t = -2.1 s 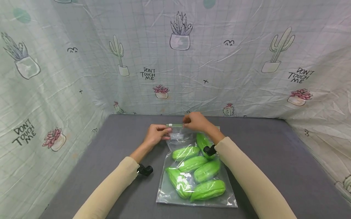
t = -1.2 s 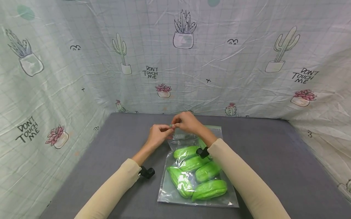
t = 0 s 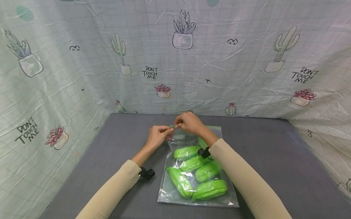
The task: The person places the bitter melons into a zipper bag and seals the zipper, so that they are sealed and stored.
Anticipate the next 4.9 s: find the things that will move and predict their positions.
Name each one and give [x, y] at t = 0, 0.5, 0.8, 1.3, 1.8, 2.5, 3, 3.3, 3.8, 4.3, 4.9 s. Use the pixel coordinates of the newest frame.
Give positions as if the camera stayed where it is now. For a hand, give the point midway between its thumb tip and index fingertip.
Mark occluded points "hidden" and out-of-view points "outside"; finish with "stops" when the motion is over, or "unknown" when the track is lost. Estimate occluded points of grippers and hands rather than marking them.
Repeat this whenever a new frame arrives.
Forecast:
right hand: [174, 127] [174, 127] [175, 127] [176, 127] [177, 127] [177, 128] [177, 128] [178, 128] [179, 128] stops

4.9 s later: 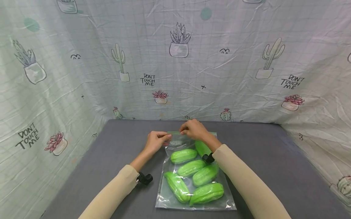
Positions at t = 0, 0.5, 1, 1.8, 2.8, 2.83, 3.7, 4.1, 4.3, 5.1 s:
right hand: [179, 133] [180, 133] [181, 133] [183, 132] [185, 132] [185, 132] [188, 132] [189, 133] [189, 132] [192, 132]

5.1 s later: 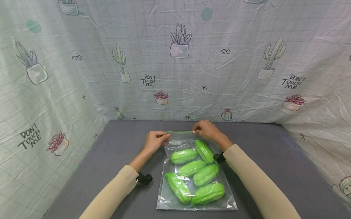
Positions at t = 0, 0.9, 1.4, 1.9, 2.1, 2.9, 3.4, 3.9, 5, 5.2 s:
right hand: [192, 132] [194, 133] [196, 133] [197, 133] [197, 133] [199, 133] [200, 133] [200, 133] [204, 134] [204, 134]

